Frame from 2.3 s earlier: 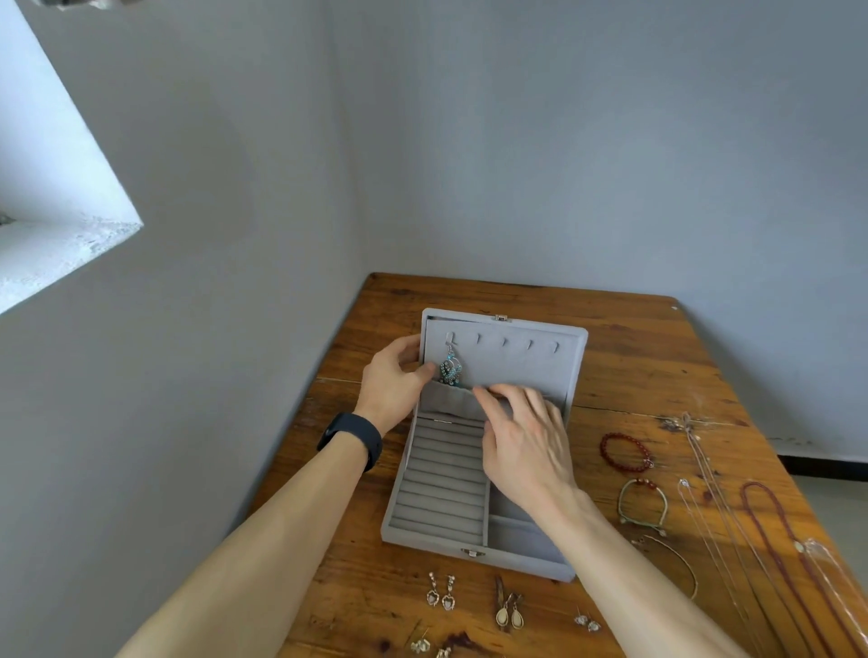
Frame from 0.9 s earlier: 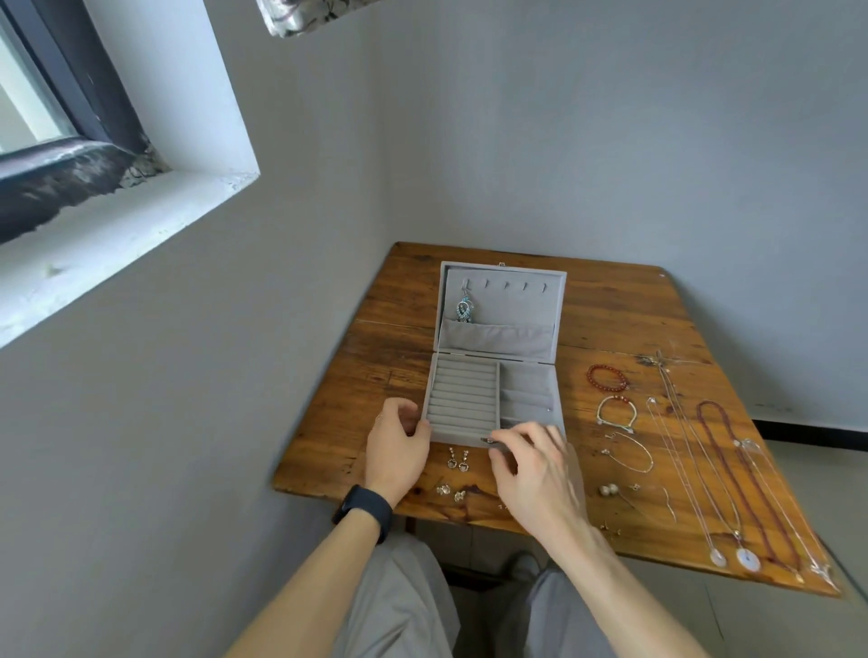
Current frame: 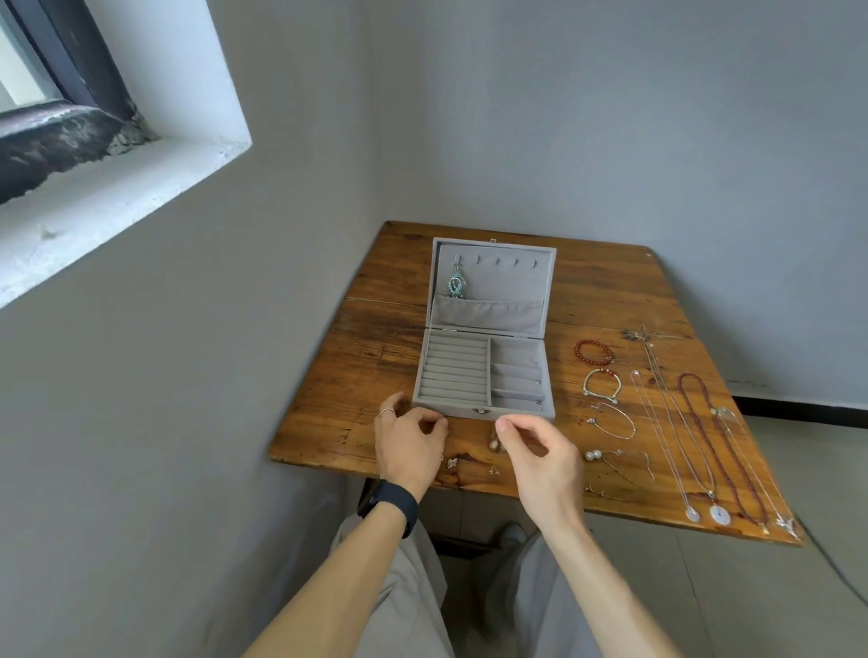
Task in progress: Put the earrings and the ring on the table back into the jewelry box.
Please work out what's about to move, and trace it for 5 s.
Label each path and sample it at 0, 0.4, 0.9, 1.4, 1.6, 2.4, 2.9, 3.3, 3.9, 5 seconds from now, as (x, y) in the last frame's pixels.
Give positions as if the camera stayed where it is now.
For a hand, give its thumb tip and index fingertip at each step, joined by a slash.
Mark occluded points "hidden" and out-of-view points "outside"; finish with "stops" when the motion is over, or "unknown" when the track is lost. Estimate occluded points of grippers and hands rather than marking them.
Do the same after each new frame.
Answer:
silver drop earring: (502, 432) (527, 432) (484, 367) (480, 356) stops
left hand: (443, 415)/(442, 417) (422, 383)/(420, 380) (428, 381)/(429, 379) (426, 381)/(427, 380) (426, 380)/(427, 379) (428, 381)/(428, 380) (456, 359)/(454, 359) (477, 344)/(469, 353) (477, 341)/(466, 348) (471, 343)/(479, 335)
right hand: (503, 423)/(500, 419) (535, 418)/(530, 412) (483, 357)/(483, 358) (483, 341)/(482, 346) (483, 341)/(481, 343) (480, 339)/(485, 340) (513, 375)/(523, 351) stops

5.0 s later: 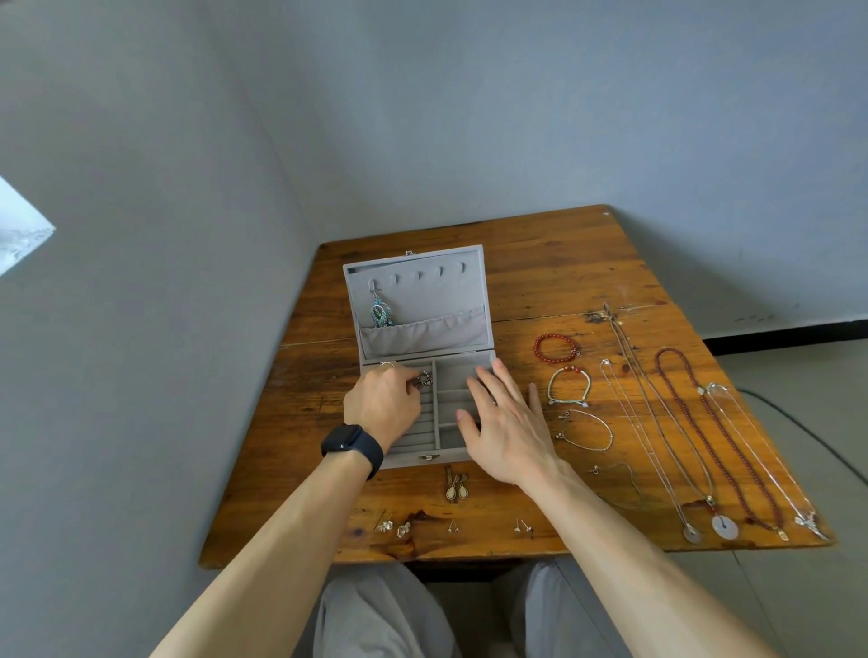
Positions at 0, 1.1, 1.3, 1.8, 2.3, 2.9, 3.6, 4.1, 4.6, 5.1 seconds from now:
gold oval dangle earring: (462, 490) (462, 493) (481, 501) (599, 544) (602, 521) (443, 416) (370, 415) (373, 394) stops
gold oval dangle earring: (450, 491) (450, 491) (450, 491) hidden hidden (355, 441) (335, 449) stops
left hand: (408, 376)/(419, 363) (387, 445)/(372, 410) (392, 445)/(378, 408) (466, 473)/(458, 460) (456, 444)/(457, 441) (348, 420)/(354, 418) (324, 440)/(329, 426) (328, 439)/(335, 428) (330, 438)/(337, 428) (324, 437)/(326, 429)
right hand: (461, 405)/(471, 373) (468, 485)/(468, 483) (495, 500)/(491, 503) (612, 554)/(619, 570) (611, 535)/(614, 537) (448, 413)/(443, 406) (373, 403)/(366, 404) (372, 380)/(371, 383) (369, 373)/(369, 370) (421, 408)/(432, 384)

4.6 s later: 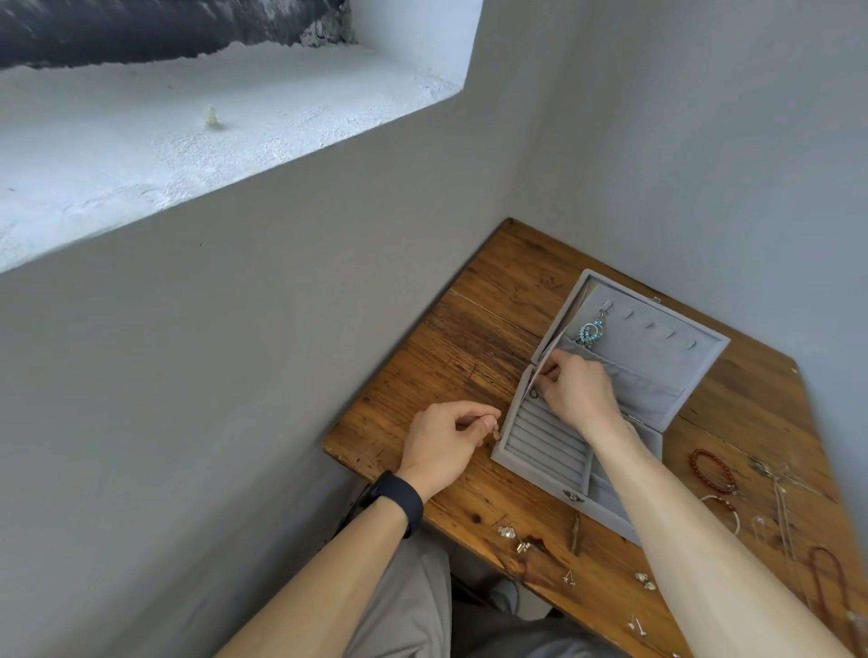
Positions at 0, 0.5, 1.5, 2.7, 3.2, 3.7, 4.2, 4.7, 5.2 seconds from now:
gold oval dangle earring: (496, 433) (497, 427) (543, 401) stops
sparkly round stud earring: (523, 547) (523, 547) (523, 547) (523, 547) (523, 547) (552, 554) (586, 563) (588, 573) (609, 463)
sparkly round stud earring: (507, 532) (507, 532) (507, 532) (507, 532) (507, 532) (507, 532) (503, 529) (505, 491) hidden
left hand: (492, 416)/(502, 411) (489, 413)/(496, 407) (555, 389)/(555, 391) (555, 391)/(559, 376) (475, 461)/(470, 415) (474, 463)/(468, 417) (512, 539)/(504, 512) (510, 502)/(510, 493) (481, 432)/(476, 426)
right hand: (539, 377)/(538, 374) (585, 447)/(600, 431) (601, 460)/(616, 427) (606, 461)/(610, 429) (550, 533)/(552, 497) (522, 559)/(524, 551) (595, 565)/(601, 544) (603, 581)/(600, 563) (616, 464)/(615, 461)

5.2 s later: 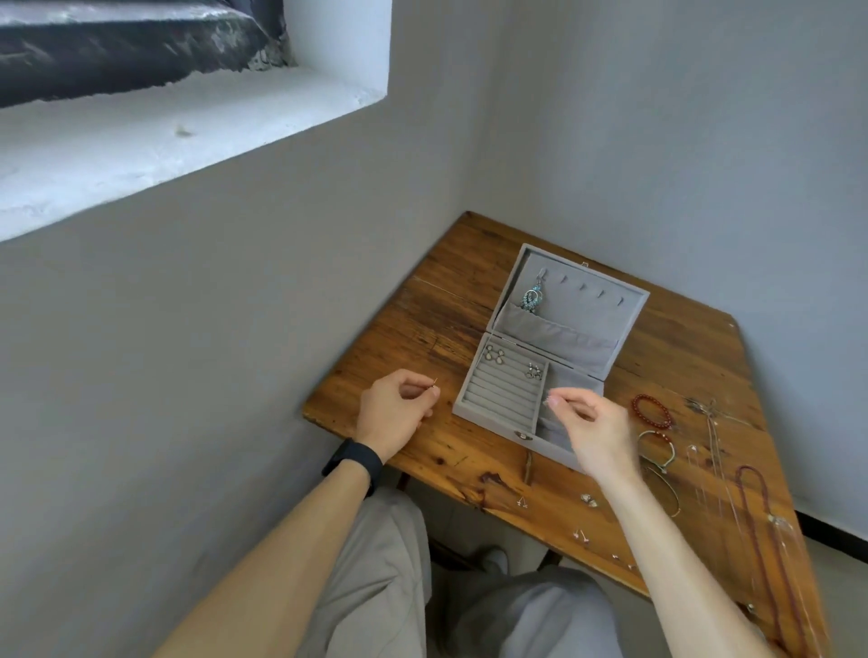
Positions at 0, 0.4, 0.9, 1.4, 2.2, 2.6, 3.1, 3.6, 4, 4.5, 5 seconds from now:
sparkly round stud earring: (547, 400) (530, 393) stops
sparkly round stud earring: hidden hidden hidden (460, 379) (523, 386) stops
tiny silver stud earring: (522, 504) (522, 504) (522, 504) (522, 504) (522, 504) (522, 504) (522, 504) (522, 504) (522, 504) (522, 504) (607, 528)
left hand: (438, 387)/(433, 383) (436, 386)/(435, 383) (435, 386)/(438, 377) (456, 375)/(460, 367) (525, 377)/(530, 376) (515, 376)/(528, 370) (523, 385)/(529, 373) (488, 429)/(501, 403) (481, 470)/(483, 440) (478, 472)/(480, 441) (503, 493)/(505, 475)
right hand: (551, 400)/(549, 396) (532, 386)/(528, 388) (532, 381)/(530, 382) (564, 418)/(570, 399) (564, 420)/(572, 397) (566, 422)/(574, 396) (566, 421)/(575, 395) (571, 423)/(580, 398) (558, 492)/(565, 467) (524, 513)/(526, 504) (612, 538)/(613, 532)

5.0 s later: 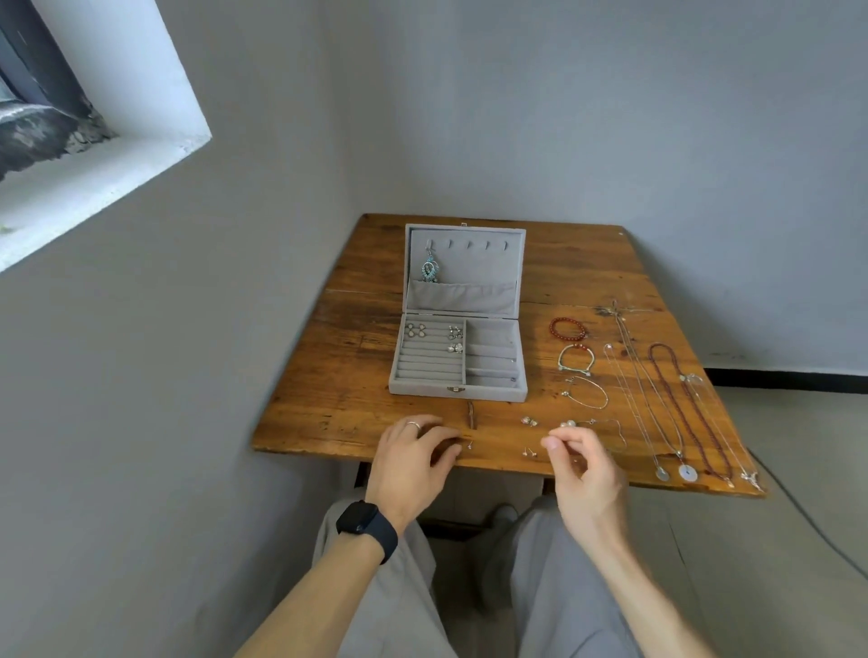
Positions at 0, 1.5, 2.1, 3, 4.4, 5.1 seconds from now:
tiny silver stud earring: (545, 438) (582, 453) (485, 367) hidden (458, 380) (458, 380)
pearl earring: (571, 425) (571, 425) hidden hidden (598, 422) (624, 468)
left hand: (455, 445)/(454, 430) (456, 366)/(449, 367) (405, 393)/(400, 353) (402, 395)/(391, 351) (577, 424)/(570, 409) (583, 429)/(577, 428)
right hand: (550, 444)/(549, 439) (584, 459)/(584, 451) (487, 370)/(482, 369) (443, 384)/(466, 345) (602, 428)/(600, 417) (622, 478)/(624, 462)

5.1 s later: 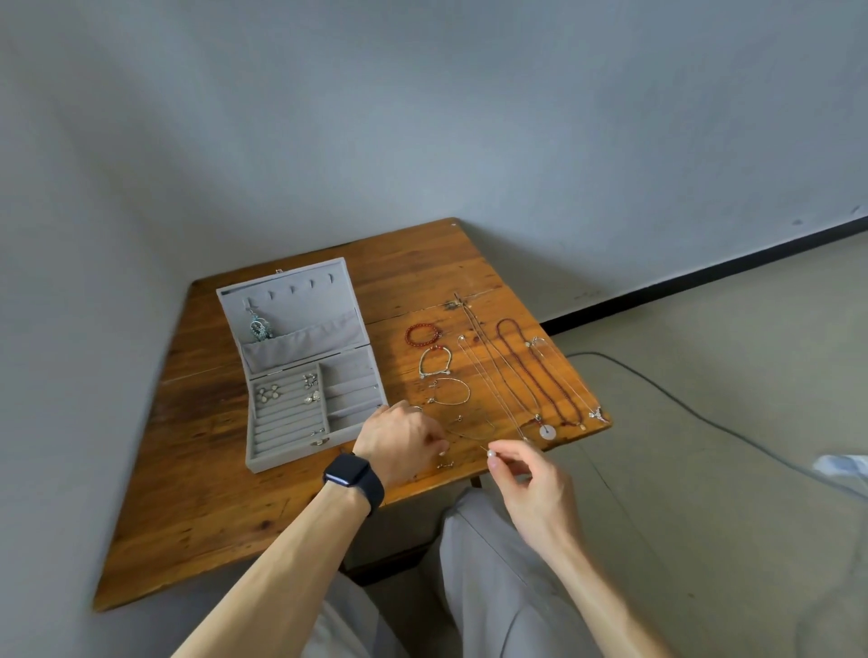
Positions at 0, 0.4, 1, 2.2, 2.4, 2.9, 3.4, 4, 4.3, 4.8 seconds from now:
pearl earring: (491, 453) (493, 457) (388, 408) (290, 406) stops
pearl earring: hidden (446, 447) (281, 426) (222, 459) (208, 454) (275, 408) stops
left hand: (448, 431)/(446, 430) (448, 435)/(450, 430) (287, 424)/(282, 423) (224, 460)/(223, 450) (213, 453)/(205, 443) (269, 404)/(274, 395) (279, 400)/(281, 386) (287, 419)/(289, 392) (357, 469)/(356, 442) (368, 477)/(365, 446)
right hand: (491, 464)/(488, 448) (493, 466)/(489, 451) (388, 417)/(388, 405) (285, 398)/(278, 397) (294, 397)/(286, 384) (341, 398)/(352, 370) (342, 401)/(354, 370) (360, 385)/(362, 360) (413, 418)/(402, 398) (413, 440)/(411, 432)

